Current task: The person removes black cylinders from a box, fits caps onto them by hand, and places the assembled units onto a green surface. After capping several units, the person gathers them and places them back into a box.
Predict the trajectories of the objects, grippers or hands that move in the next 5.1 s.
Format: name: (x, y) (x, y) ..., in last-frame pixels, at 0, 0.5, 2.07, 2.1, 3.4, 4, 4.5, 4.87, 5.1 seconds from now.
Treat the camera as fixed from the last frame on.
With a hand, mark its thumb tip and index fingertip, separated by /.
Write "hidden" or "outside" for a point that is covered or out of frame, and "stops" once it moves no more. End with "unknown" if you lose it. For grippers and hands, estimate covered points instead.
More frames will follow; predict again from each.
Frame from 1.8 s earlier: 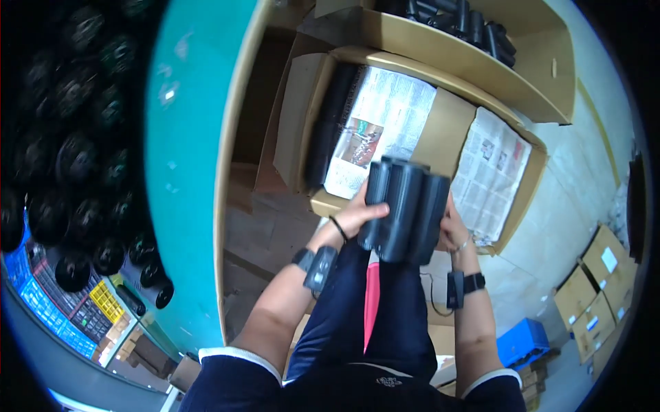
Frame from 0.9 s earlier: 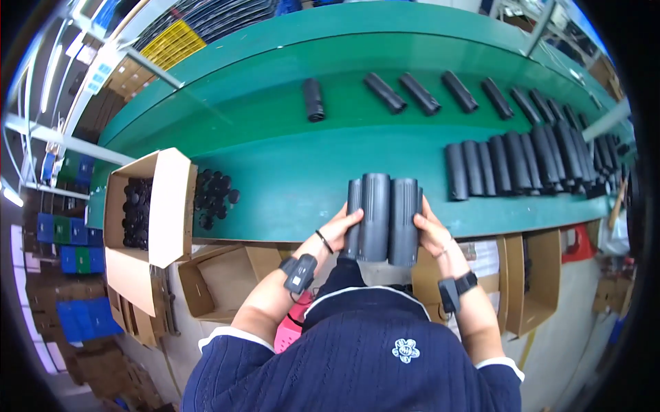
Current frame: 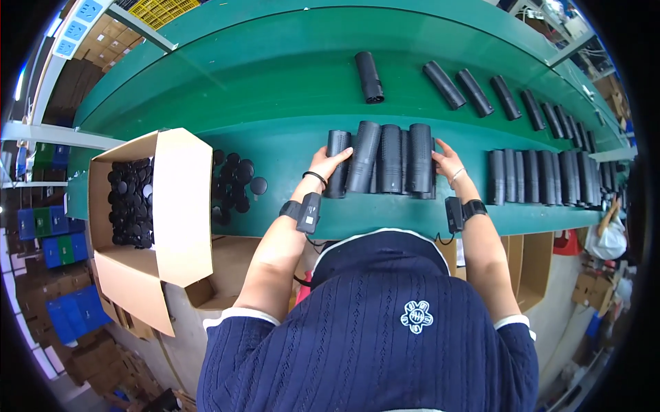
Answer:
black cylinder: (337, 164) (319, 158) (303, 185) (303, 185) (287, 177) (287, 169) (291, 175) (292, 177) (290, 185)
left hand: (350, 150)/(339, 149) (340, 177)/(325, 147) (342, 193)/(327, 170) (343, 194)/(329, 171) (295, 156)/(306, 151) (311, 167)/(305, 153) (328, 181)/(306, 157) (330, 185)/(309, 162) (329, 191)/(309, 165)
right hand: (431, 151)/(436, 140) (439, 148)/(446, 136) (338, 177)/(329, 170) (341, 180)/(331, 172) (316, 156)/(308, 147) (313, 160)/(306, 150) (321, 169)/(312, 155) (323, 186)/(312, 162) (320, 195)/(306, 161)

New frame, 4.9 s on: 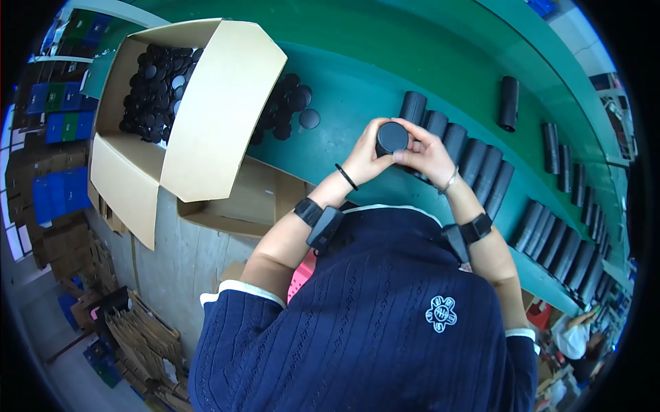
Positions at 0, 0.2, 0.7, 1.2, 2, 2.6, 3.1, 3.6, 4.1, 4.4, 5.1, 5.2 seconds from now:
black cylinder: (391, 139) (390, 148) (379, 153) (437, 83) (484, 60) stops
black cylinder: (411, 110) (411, 110) (411, 110) (411, 110) (398, 117) (410, 86) (416, 92) (446, 57) (440, 58) stops
black cylinder: (434, 126) (434, 126) (434, 126) (434, 126) (434, 126) (434, 126) (434, 126) (413, 109) (394, 112) (383, 103) (383, 41) (383, 41)
black cylinder: (452, 144) (452, 144) (452, 144) (452, 144) (452, 144) (452, 144) (452, 144) (452, 144) (452, 144) (452, 144) (452, 144) (449, 105)
left hand: (400, 158)/(389, 123) (397, 164)/(390, 127) (388, 174)/(395, 147) (394, 81)/(381, 76) (404, 149)/(401, 116) (390, 87)/(391, 60) (385, 89)/(388, 74) (415, 133)/(417, 96) (399, 127)/(398, 102) (373, 83)/(380, 75) (445, 144)/(432, 107) (443, 146)/(432, 117)
right hand: (396, 156)/(394, 125) (390, 164)/(395, 124) (396, 186)/(395, 151) (427, 123)/(448, 94) (409, 120)/(406, 117) (426, 117)/(433, 86) (440, 111)/(441, 75) (447, 71)/(456, 61) (410, 112)/(407, 103) (393, 130)/(397, 88) (454, 64)/(448, 61) (464, 89)/(459, 88)

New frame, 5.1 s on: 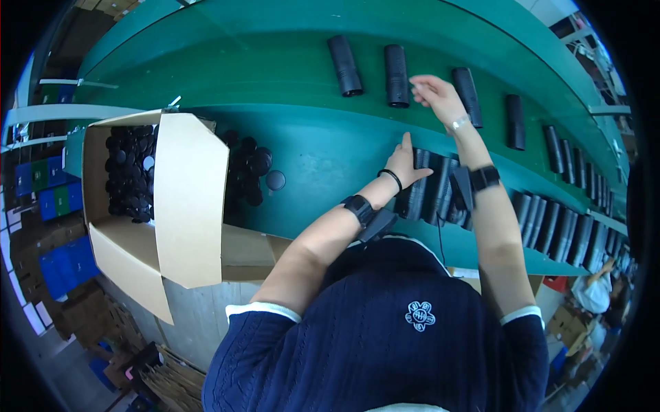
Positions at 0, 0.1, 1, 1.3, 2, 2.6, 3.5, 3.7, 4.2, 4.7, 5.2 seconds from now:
black cylinder: (410, 185) (411, 184) (384, 193) (380, 192) (303, 111) (321, 59) stops
black cylinder: (432, 188) (432, 188) (432, 188) (432, 188) (432, 188) (432, 188) (432, 188) (453, 194) (435, 203) (439, 198) (417, 196)
left hand: (425, 169)/(404, 133) (423, 177)/(406, 144) (392, 214)/(384, 172) (377, 195)/(384, 171) (317, 104)/(279, 92) (366, 80)/(354, 51) (440, 160)/(431, 139) (463, 186)/(446, 146) (429, 220)/(441, 189) (426, 210)/(427, 170) (417, 175)/(420, 162)
right hand: (417, 85)/(411, 82) (434, 112)/(428, 110) (402, 190)/(397, 179) (399, 198)/(391, 182) (411, 181)/(404, 166) (454, 201)/(451, 192) (494, 144)/(491, 139) (482, 192)/(477, 189) (448, 201)/(444, 186) (451, 190)/(449, 189) (432, 177)/(421, 165)

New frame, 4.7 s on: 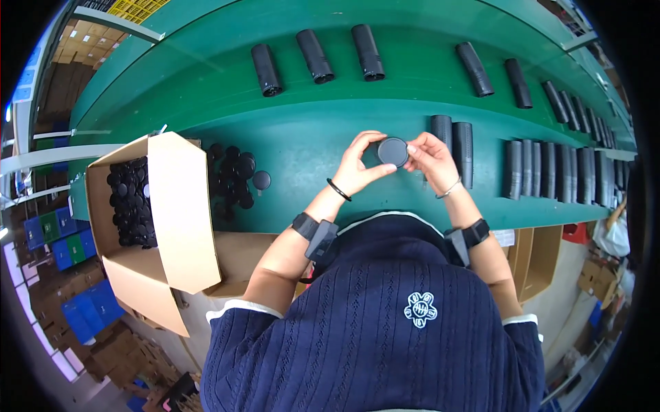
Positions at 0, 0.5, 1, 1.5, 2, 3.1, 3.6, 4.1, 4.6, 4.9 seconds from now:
black cylinder: (392, 152) (369, 155) (250, 88) (233, 76) (240, 78) stops
black cylinder: (441, 134) (441, 134) (441, 134) (441, 134) (390, 160) (298, 107) (262, 68) (297, 60) stops
black cylinder: (462, 153) (462, 153) (462, 153) (462, 153) (462, 153) (460, 153) (444, 145) (367, 146) (358, 142) (368, 135)
left hand: (392, 172)/(382, 134) (371, 140)/(376, 130) (267, 87)/(235, 87) (259, 72)/(246, 65) (397, 164)/(391, 131) (300, 99)/(285, 91) (272, 70)/(249, 55) (378, 166)/(371, 126) (368, 154)/(359, 127) (349, 127)/(350, 112)
right hand: (411, 148)/(410, 147) (386, 139)/(376, 131) (427, 136)/(418, 127) (451, 158)/(457, 144) (409, 141)/(400, 138) (446, 142)/(451, 124) (438, 160)/(460, 127) (388, 140)/(382, 126) (372, 150)/(368, 131) (377, 168)/(377, 127)

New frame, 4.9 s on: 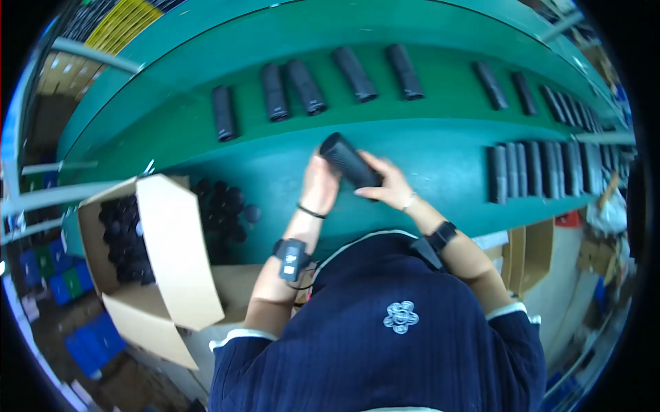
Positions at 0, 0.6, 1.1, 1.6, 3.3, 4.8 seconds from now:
black cylinder: (352, 166) (311, 136) (193, 113) (228, 120) hidden hidden
newspaper sheet with colour photo: hidden hidden hidden (509, 242) (472, 273) (311, 368)
left hand: (332, 159)/(331, 143) (322, 140)/(305, 127) (208, 121)/(194, 119) (308, 103)/(303, 92) (440, 267)/(437, 265) (441, 346)/(440, 342)
right hand: (363, 195)/(359, 154) (351, 181)/(343, 144) (430, 214)/(440, 199) (423, 210)/(433, 193) (464, 293)/(461, 298) (304, 357)/(296, 357)

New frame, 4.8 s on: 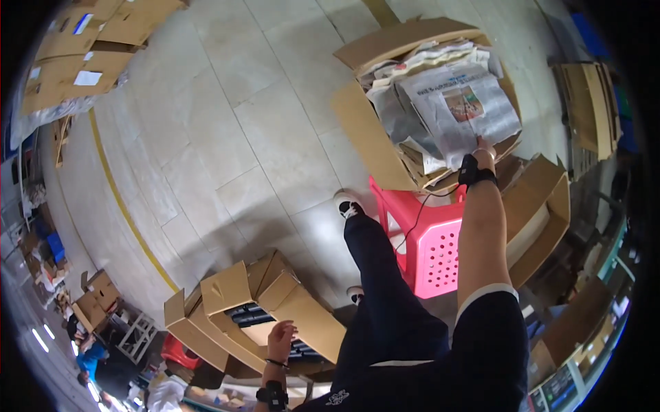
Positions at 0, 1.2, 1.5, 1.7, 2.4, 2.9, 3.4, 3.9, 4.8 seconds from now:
newspaper sheet with colour photo: (461, 111) (446, 125) (446, 125) (446, 125) (446, 125) (446, 125) (446, 125) (446, 125) hidden
flat cardboard sheet: (260, 332) (260, 332) (273, 326) (276, 332) (537, 210) (529, 254) hidden hidden hidden
left hand: (290, 327)/(292, 322) (361, 357)/(363, 353) (359, 366)/(360, 362) (357, 370)/(358, 366) (354, 366)/(355, 363) (350, 370)/(349, 366) (353, 365)/(353, 362) (329, 372)/(332, 370) (305, 330)/(305, 338)
right hand: (474, 141)/(484, 135) (291, 331)/(292, 328) (286, 308)/(286, 301) (293, 317)/(293, 313) (539, 257)/(539, 249) (524, 276)/(524, 273) (448, 289)/(449, 288) (310, 328)/(311, 322) (260, 298)/(244, 294)

